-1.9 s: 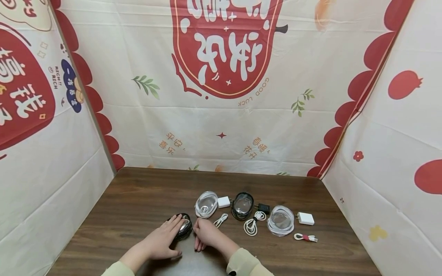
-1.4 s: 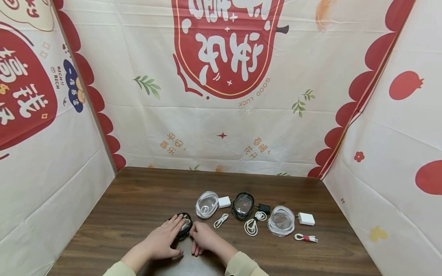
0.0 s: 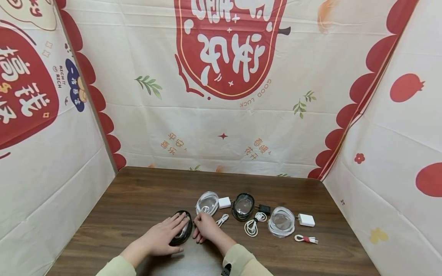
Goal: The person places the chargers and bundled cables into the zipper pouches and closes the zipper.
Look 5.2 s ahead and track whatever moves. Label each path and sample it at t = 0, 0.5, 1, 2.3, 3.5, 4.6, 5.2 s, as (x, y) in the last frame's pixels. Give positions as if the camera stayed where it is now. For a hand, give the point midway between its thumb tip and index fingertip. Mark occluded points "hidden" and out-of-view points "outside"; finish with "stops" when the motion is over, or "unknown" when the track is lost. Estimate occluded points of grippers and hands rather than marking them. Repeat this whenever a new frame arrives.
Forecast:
right hand: (201, 223) (202, 226) (200, 232) (201, 225) (203, 232) (202, 228) (201, 228)

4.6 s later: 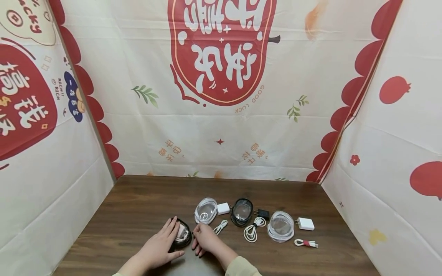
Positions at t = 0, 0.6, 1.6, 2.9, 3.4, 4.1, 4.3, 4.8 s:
right hand: (200, 234) (200, 234) (201, 240) (202, 234) (202, 234) (202, 239) (201, 242) (197, 244)

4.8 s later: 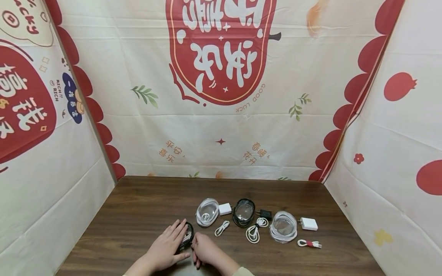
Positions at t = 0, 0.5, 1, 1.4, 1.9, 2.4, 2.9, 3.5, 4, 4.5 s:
left hand: (196, 240) (195, 238) (194, 241) (196, 239) (197, 239) (197, 237) (186, 221) (186, 224) (179, 228) (177, 230)
right hand: (199, 246) (200, 239) (202, 232) (202, 234) (202, 237) (202, 235) (199, 240) (192, 247) (194, 245) (194, 236)

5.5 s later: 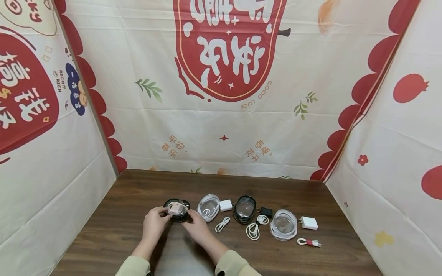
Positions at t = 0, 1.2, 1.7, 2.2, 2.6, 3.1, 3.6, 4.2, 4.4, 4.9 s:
white-rimmed clear zipper pouch: (209, 208) (209, 208) (209, 208) (208, 208) (208, 208) (207, 210) (205, 217) (199, 222) (199, 222) (198, 226)
left hand: (177, 212) (179, 206) (202, 212) (211, 212) (213, 212) (210, 213) (207, 219) (199, 218) stops
right hand: (192, 216) (196, 215) (211, 219) (224, 217) (225, 214) (225, 214) (220, 221) (211, 232) (209, 234) (204, 244)

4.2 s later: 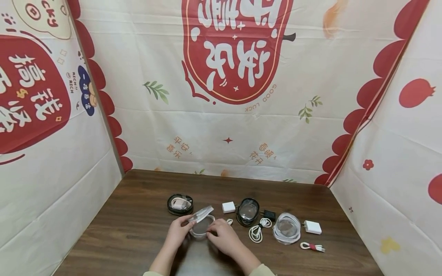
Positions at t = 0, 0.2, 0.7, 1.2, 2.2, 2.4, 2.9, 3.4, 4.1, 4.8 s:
bundled white cable: (229, 222) (229, 222) (229, 222) (229, 222) (224, 229) (224, 230) (227, 227) (214, 225) (203, 225) (203, 226)
right hand: (213, 233) (212, 235) (207, 244) (218, 232) (237, 228) (235, 230) (238, 226) (225, 225) (216, 227) (216, 229)

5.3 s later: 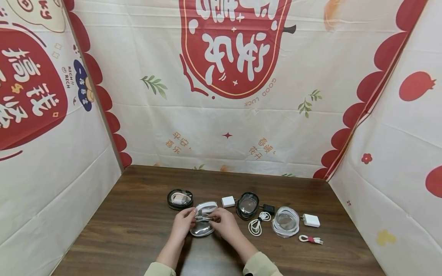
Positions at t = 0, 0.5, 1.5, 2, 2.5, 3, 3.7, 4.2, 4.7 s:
white charger: (228, 202) (227, 201) (225, 205) (226, 207) (217, 216) (210, 223) (208, 226) stops
right hand: (216, 220) (231, 203) (233, 206) (232, 208) (224, 217) (217, 225) (219, 224) (228, 214) (218, 221)

